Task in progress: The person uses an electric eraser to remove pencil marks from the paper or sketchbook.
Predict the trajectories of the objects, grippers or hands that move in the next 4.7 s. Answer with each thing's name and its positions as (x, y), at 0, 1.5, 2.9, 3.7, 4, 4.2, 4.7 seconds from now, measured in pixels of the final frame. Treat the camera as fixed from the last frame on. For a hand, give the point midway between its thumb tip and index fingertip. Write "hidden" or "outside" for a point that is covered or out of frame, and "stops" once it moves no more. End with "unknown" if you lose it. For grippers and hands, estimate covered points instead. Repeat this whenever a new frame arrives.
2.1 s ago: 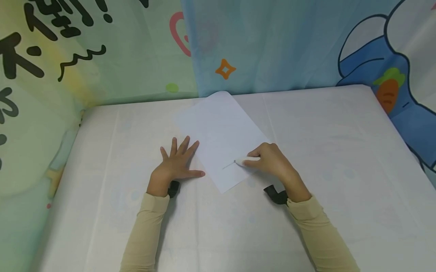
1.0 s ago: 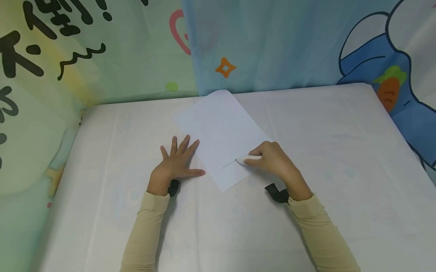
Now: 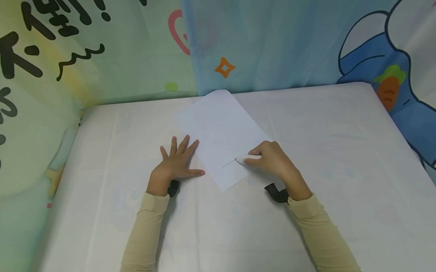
white electric eraser: (249, 158) (245, 160) (248, 158) (245, 160) (244, 161) stops

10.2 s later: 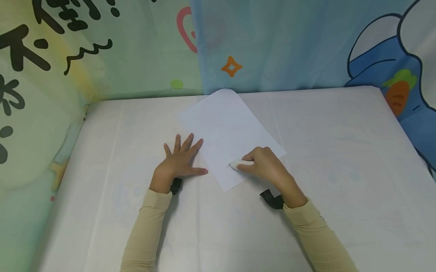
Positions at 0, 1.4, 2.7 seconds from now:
white electric eraser: (243, 163) (252, 160) (250, 160)
right hand: (252, 164) (260, 162) (261, 165)

